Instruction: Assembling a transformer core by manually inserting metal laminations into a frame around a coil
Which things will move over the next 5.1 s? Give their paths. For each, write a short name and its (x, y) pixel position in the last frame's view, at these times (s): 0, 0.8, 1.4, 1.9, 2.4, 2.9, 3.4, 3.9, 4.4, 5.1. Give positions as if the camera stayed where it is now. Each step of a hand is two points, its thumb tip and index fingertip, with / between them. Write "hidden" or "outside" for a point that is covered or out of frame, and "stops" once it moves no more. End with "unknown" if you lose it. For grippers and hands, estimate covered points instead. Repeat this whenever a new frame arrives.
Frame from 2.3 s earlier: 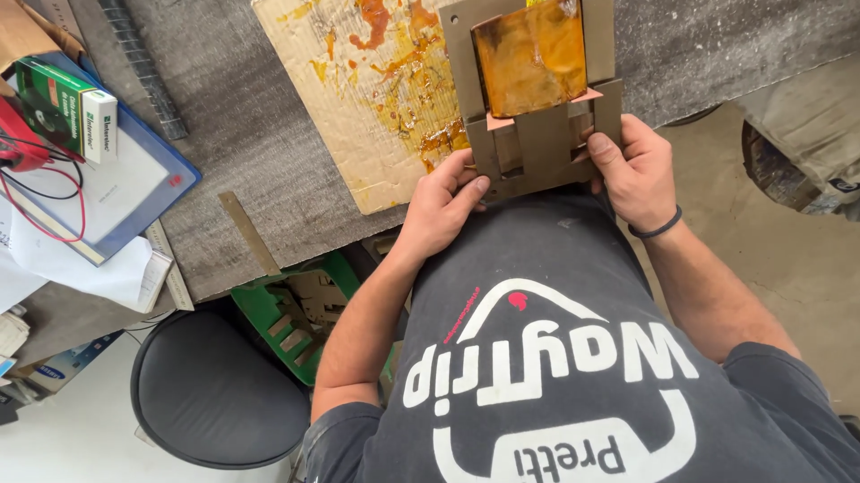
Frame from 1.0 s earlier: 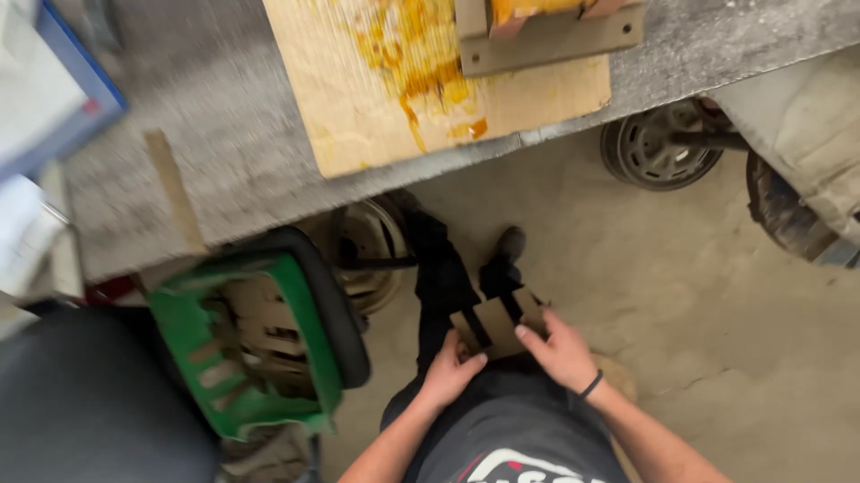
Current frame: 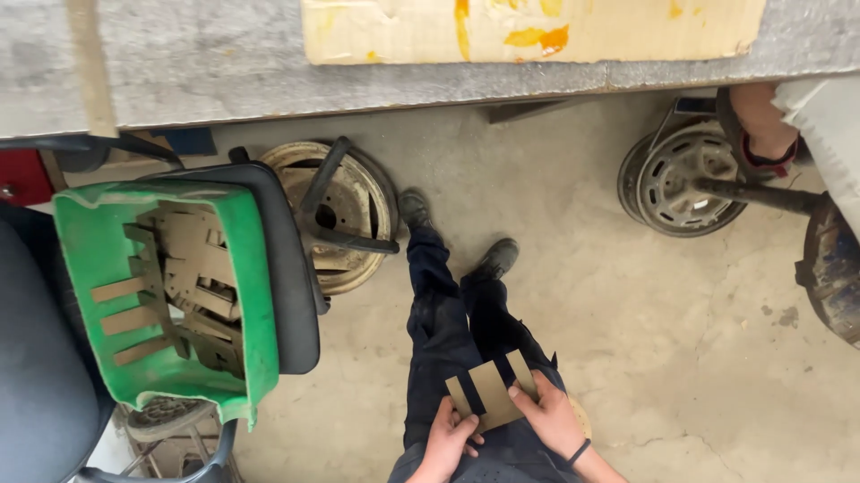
E-shaped metal lamination: (493, 393) (413, 306) (306, 315) (276, 318) (296, 312) (409, 257) outside outside outside outside
E-shaped metal lamination: hidden hidden hidden (178, 272) (2, 331) outside outside outside outside outside
left hand: (476, 414)/(469, 396) (213, 351)/(231, 345) (211, 280)/(182, 264) (171, 279)/(164, 265) outside outside outside outside outside outside
right hand: (513, 389)/(518, 393) (448, 307)/(448, 323) (320, 304)/(329, 318) (283, 306)/(299, 321) (318, 296)/(324, 316) (463, 251)/(468, 289) outside outside outside outside

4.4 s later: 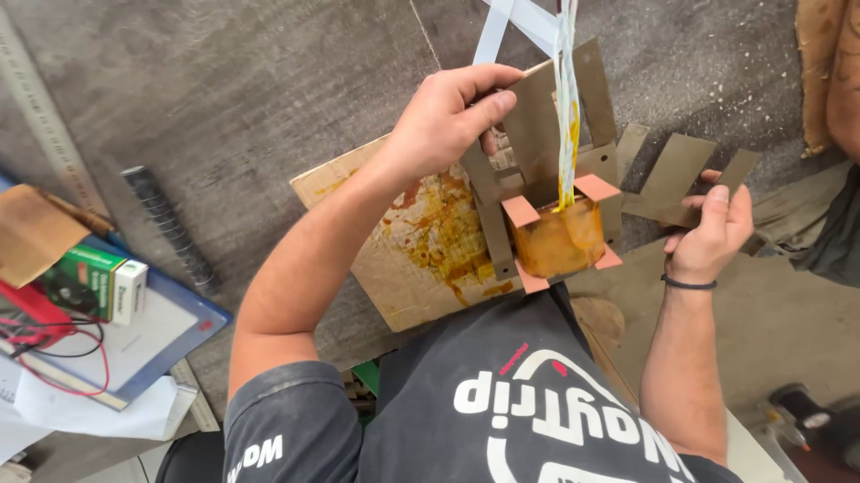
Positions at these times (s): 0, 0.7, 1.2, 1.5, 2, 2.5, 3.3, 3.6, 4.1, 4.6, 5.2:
E-shaped metal lamination: (675, 174) (679, 173) (677, 172) (678, 170) (678, 168) (678, 167) (675, 169) (707, 233) (566, 294) (564, 279) (567, 285)
E-shaped metal lamination: (537, 123) (539, 103) (545, 119) (548, 119) (546, 119) (546, 133) (561, 169) hidden hidden hidden hidden
left hand: (510, 99)/(529, 90) (504, 98)/(517, 79) (519, 103)/(537, 86) (529, 99)/(544, 86) (522, 114)/(537, 85) (528, 133)/(548, 98) (495, 192)/(531, 158) (444, 266)/(447, 240) (513, 315)/(518, 301) (507, 298)/(512, 284) (510, 297)/(501, 304)
right hand: (721, 189)/(696, 198) (726, 183)/(700, 189) (726, 182)/(703, 182) (726, 179)/(703, 180) (725, 179)/(705, 174) (725, 177)/(702, 173) (731, 185)/(705, 185) (771, 248)/(742, 238) (618, 283)/(599, 279) (614, 267)/(605, 258) (619, 274)/(613, 264)

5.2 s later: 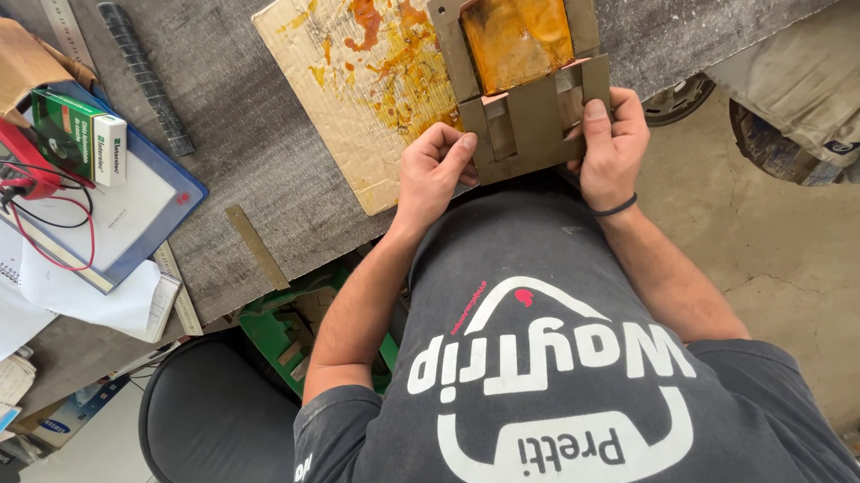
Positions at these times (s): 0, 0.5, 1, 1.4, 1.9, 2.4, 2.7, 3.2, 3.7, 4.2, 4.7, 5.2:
transformer coil with laminated core: (517, 40) (517, 40) (517, 40) (517, 40) (515, 38) (513, 41) (509, 42) (508, 44) (507, 46) (512, 50) (510, 57) (515, 43)
E-shaped metal lamination: (536, 123) (533, 116) (535, 111) (533, 113) (533, 112) (530, 101) hidden hidden hidden hidden hidden hidden
left hand: (472, 138)/(465, 154) (471, 124)/(455, 150) (468, 103)/(451, 124) (507, 168)/(469, 82) (497, 144)/(457, 61) (491, 133)/(457, 45) (496, 145)/(455, 38) (486, 130)/(447, 40) (484, 128)/(443, 34) (485, 102)/(437, 25) (476, 113)/(438, 22) (492, 145)/(458, 71)
right hand: (594, 101)/(591, 103) (591, 92)/(591, 93) (584, 76)/(600, 91) (591, 73)/(619, 41) (568, 118)/(613, 26) (562, 101)/outside (559, 117)/outside (555, 109)/outside (539, 91)/outside (556, 85)/outside (549, 84)/outside (549, 93)/(572, 21)

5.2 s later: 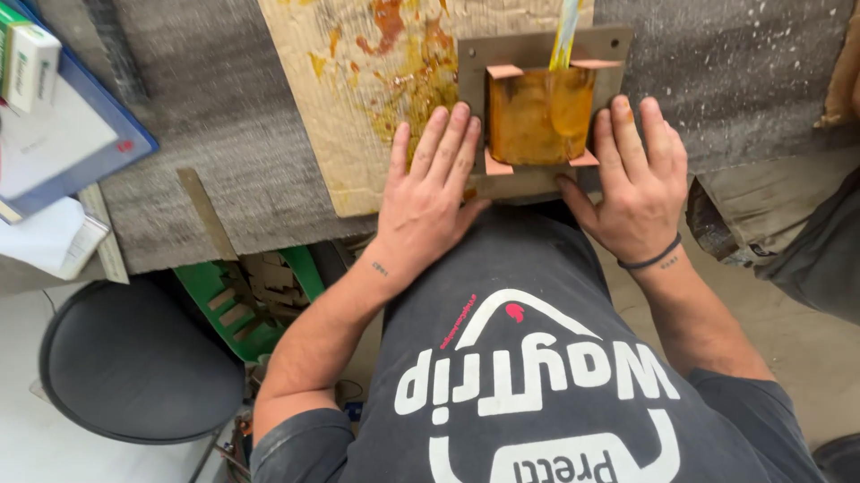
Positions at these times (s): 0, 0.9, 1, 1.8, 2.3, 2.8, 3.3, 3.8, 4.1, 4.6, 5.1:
E-shaped metal lamination: hidden hidden hidden hidden hidden (232, 332) (279, 389) (359, 329) (657, 206) outside outside
left hand: (486, 196)/(476, 124) (305, 305)/(301, 293) (259, 311)/(262, 299) (285, 318)/(249, 296) (298, 291)/(264, 277) (227, 340)/(242, 332) (239, 430)/(256, 403) (312, 344)/(310, 325) (364, 298)/(368, 288) (429, 157)/(431, 143) (446, 16)/(445, 0)
right hand: (557, 175)/(602, 116) (418, 322)/(422, 299) (390, 315)/(390, 310) (381, 313)/(379, 298) (380, 303)/(378, 284) (393, 306)/(393, 285) (317, 383)/(308, 352) (412, 324)/(413, 324) (719, 262)/(698, 241) outside outside

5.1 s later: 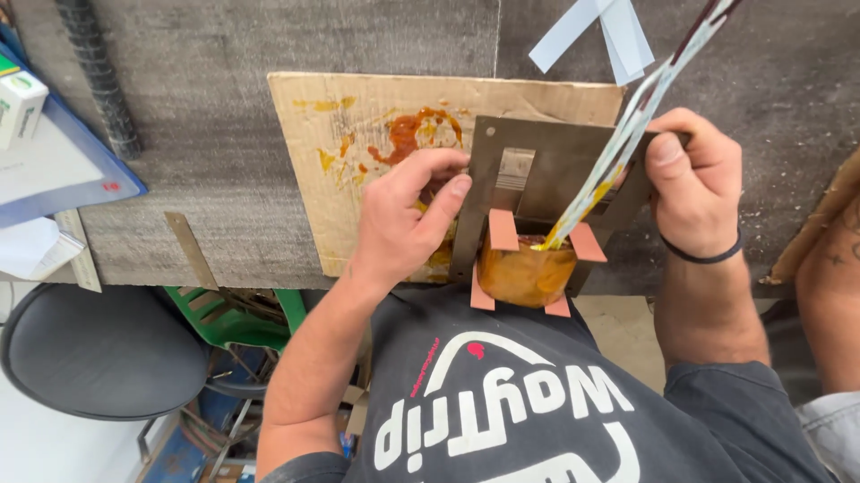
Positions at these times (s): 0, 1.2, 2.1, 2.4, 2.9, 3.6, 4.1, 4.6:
transformer coil with laminated core: (527, 266) (527, 266) (532, 258) (533, 252) (531, 246) (531, 239) (533, 249) (533, 249)
E-shaped metal lamination: (558, 168) (552, 174) (546, 199) (539, 211) (529, 212) (535, 207) hidden hidden
left hand: (462, 181)/(464, 164) (464, 182)/(464, 173) (474, 236)/(482, 176) (477, 235)/(484, 182) (464, 240)/(475, 196) (463, 238)/(474, 193) (314, 335)/(311, 317) (222, 329)/(209, 320)
right hand: (656, 141)/(640, 142) (637, 153)/(620, 160) (606, 200)/(610, 176) (617, 225)/(603, 192) (603, 224)/(593, 199) (607, 211)/(601, 195) (669, 360)/(669, 341) (316, 322)/(320, 313)

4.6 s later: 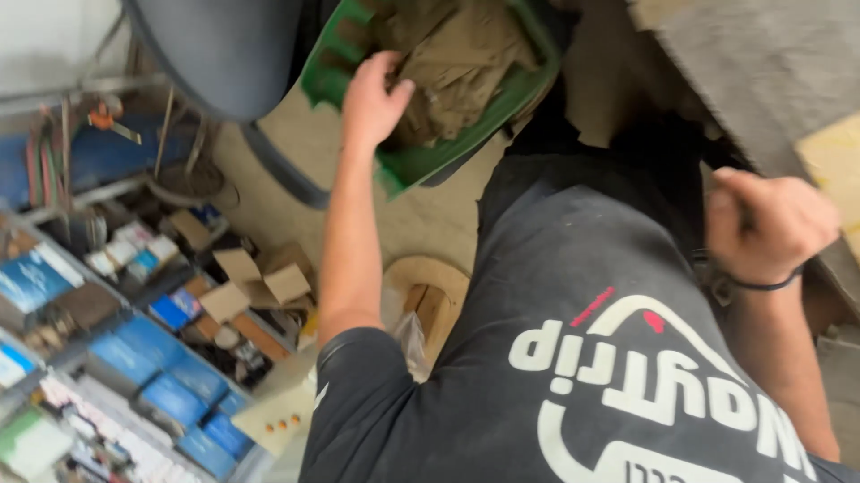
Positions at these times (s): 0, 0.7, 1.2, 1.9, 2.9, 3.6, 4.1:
E-shaped metal lamination: hidden hidden (470, 71) (694, 185) outside outside outside
left hand: (409, 81)/(399, 56) (443, 79)/(450, 45) (451, 99)/(452, 70) (624, 230)/(671, 213) outside outside outside
right hand: (725, 181)/(720, 175) (759, 124)/(757, 114) (749, 126)/(743, 118) (744, 245)/(733, 226) outside outside outside

